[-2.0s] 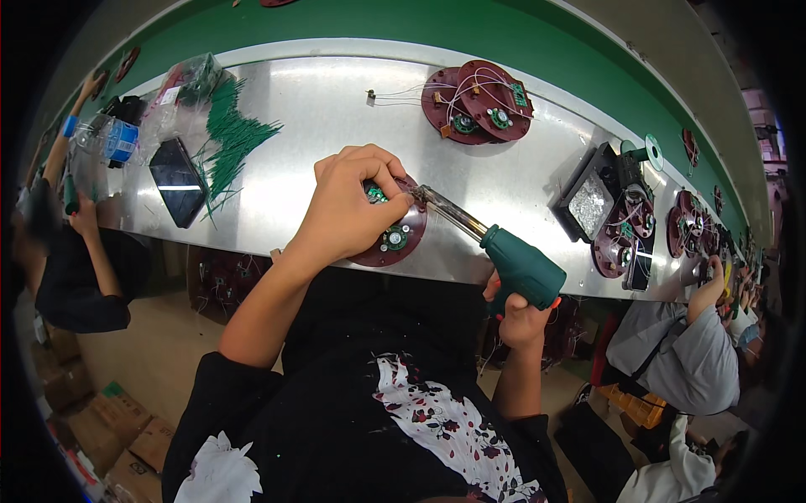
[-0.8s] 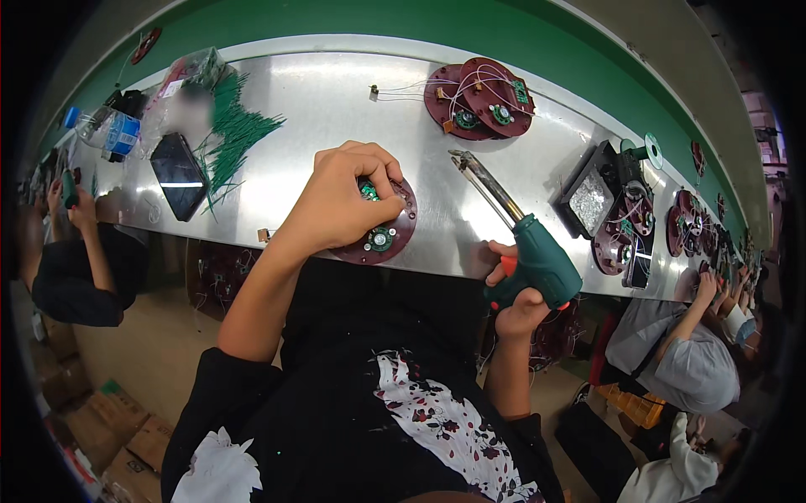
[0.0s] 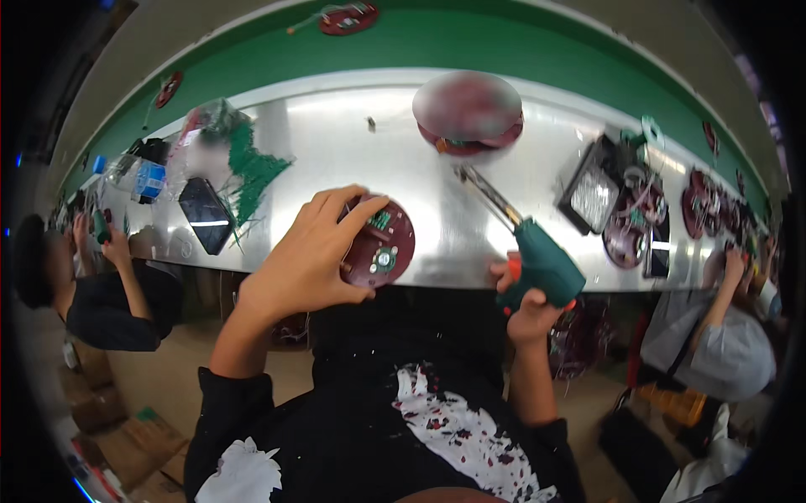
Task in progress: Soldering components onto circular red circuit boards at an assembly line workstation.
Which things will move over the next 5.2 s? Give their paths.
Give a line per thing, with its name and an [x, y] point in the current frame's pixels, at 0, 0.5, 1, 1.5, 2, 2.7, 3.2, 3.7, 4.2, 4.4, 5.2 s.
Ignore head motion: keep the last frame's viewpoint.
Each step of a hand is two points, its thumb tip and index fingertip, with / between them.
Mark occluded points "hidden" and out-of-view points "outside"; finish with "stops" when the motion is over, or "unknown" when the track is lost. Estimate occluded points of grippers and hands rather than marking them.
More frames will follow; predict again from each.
green soldering gun: [539, 253] [539, 251] [541, 253] [559, 249] stops
round red circuit board: [371, 241] [233, 55] stops
round red circuit board: [349, 18] [349, 18] [387, 19] [362, 146] [357, 204] stops
left hand: [370, 291]/[382, 201] [299, 28]/[255, 10] [412, 35]/outside [365, 196]/[354, 102] [401, 353]/[407, 247] [331, 500]/[387, 490] [308, 367]/[303, 309] [406, 468]/[536, 337] outside/[552, 428] outside/[697, 423] outside/[619, 309]
right hand: [534, 302]/[516, 250] [537, 298]/[522, 246] [541, 297]/[521, 251] [556, 293]/[540, 243] [556, 290]/[541, 242] [559, 291]/[546, 238] [554, 294]/[537, 243] [550, 295]/[533, 243] [551, 296]/[538, 242] [548, 294]/[532, 239] [553, 294]/[540, 241]

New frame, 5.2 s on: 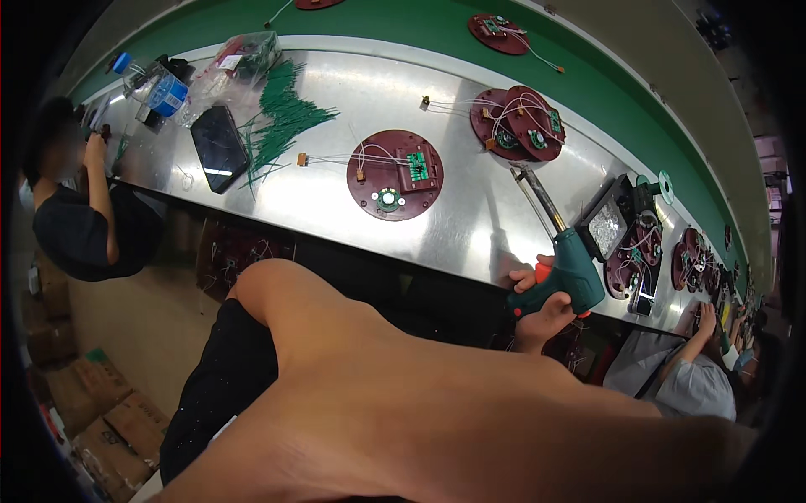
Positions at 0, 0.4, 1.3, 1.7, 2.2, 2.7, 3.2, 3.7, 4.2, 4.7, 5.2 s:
green soldering gun: [573, 262] [568, 265] [571, 267] [571, 264] [573, 261] [575, 263] [575, 265] [560, 263] [558, 268] [533, 278] [532, 282]
round red circuit board: [394, 175] [394, 175] [394, 175] [394, 175] [422, 197] [424, 201] [424, 201] [424, 201] [436, 215] stops
round red circuit board: [319, 3] [319, 3] [413, 63] [399, 75] stops
left hand: [660, 428]/[691, 291] [493, 78]/[480, 31] [412, 84]/[415, 20] [409, 134]/[413, 57] [408, 242]/[417, 173] [274, 170]/[269, 166] [288, 164]/[284, 162] [423, 168]/[422, 158] [443, 191]/[444, 182] [445, 196]/[448, 187] [445, 196]/[448, 187]
right hand: [567, 302]/[555, 254] [564, 302]/[550, 258] [569, 304]/[550, 259] [567, 303]/[550, 256] [570, 300]/[552, 257] [571, 302]/[558, 257] [570, 302]/[555, 257] [554, 301]/[542, 255] [553, 310]/[534, 264] [529, 320]/[514, 278] [521, 320]/[513, 280]

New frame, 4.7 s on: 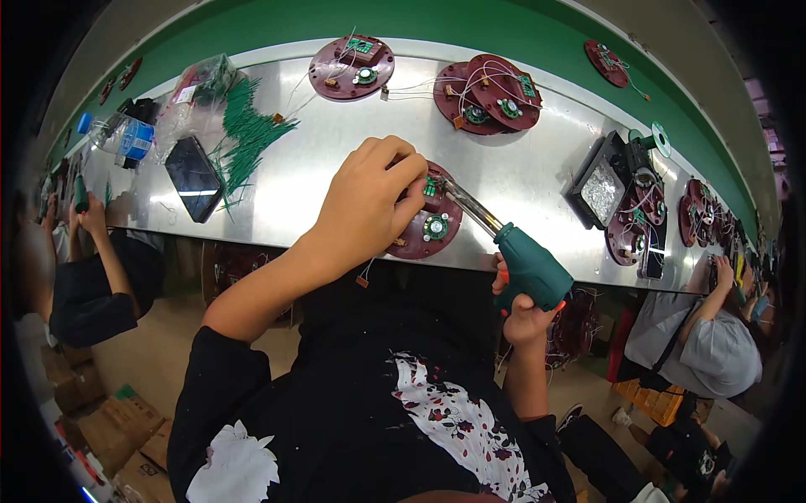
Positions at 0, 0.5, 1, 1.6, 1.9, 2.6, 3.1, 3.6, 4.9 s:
green soldering gun: [525, 258] [523, 262] [530, 257] [532, 254] [532, 254] [526, 262] [518, 262] [520, 262] [550, 256]
round red circuit board: [416, 210] [417, 209] [413, 208] [409, 208] [404, 208] [411, 217] [415, 216] [418, 216] [425, 133]
left hand: [417, 185]/[418, 175] [417, 185]/[418, 175] [412, 182]/[412, 173] [398, 177]/[394, 171] [411, 175]/[410, 169] [415, 189]/[406, 190] [420, 190]/[408, 191] [421, 193]/[408, 192] [395, 182]/[392, 94]
right hand: [523, 305]/[506, 259] [513, 306]/[505, 261] [530, 304]/[509, 249] [530, 302]/[506, 254] [530, 305]/[507, 254] [522, 309]/[505, 259] [509, 302]/[502, 274] [508, 301]/[502, 271] [554, 304]/[526, 241]

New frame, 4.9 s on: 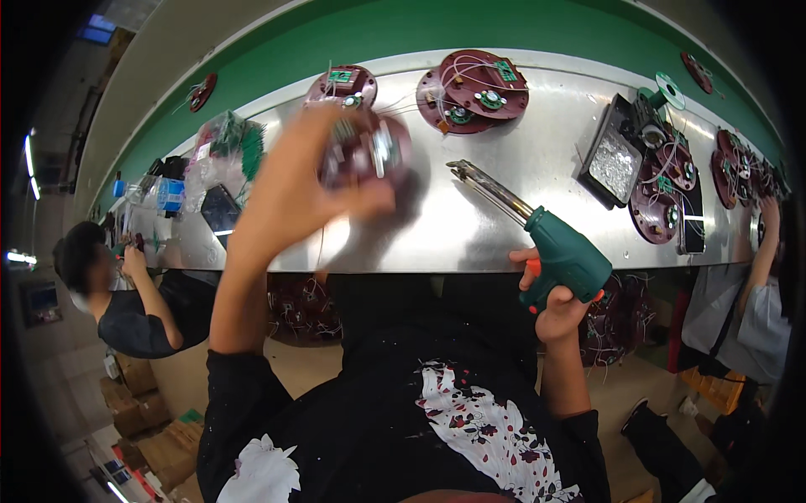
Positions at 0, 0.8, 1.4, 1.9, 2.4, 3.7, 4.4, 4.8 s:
green soldering gun: [560, 246] [572, 242] [573, 235] [570, 234] [568, 233] [520, 258] [546, 245] [542, 245]
round red circuit board: [365, 153] outside stops
round red circuit board: [341, 91] [362, 145] [406, 219] stops
left hand: [383, 200]/[362, 119] [383, 186]/[362, 99] [294, 177]/[282, 164] [295, 173]/[290, 168] [293, 166]/[291, 165] [401, 200]/[397, 180] [404, 198]/[403, 175] [398, 199]/[398, 173]
right hand: [566, 299]/[537, 234] [578, 293]/[549, 230] [579, 288]/[553, 224] [577, 285]/[554, 224] [575, 286]/[550, 225] [506, 304]/[512, 261] [544, 297]/[526, 240] [541, 298]/[521, 241]

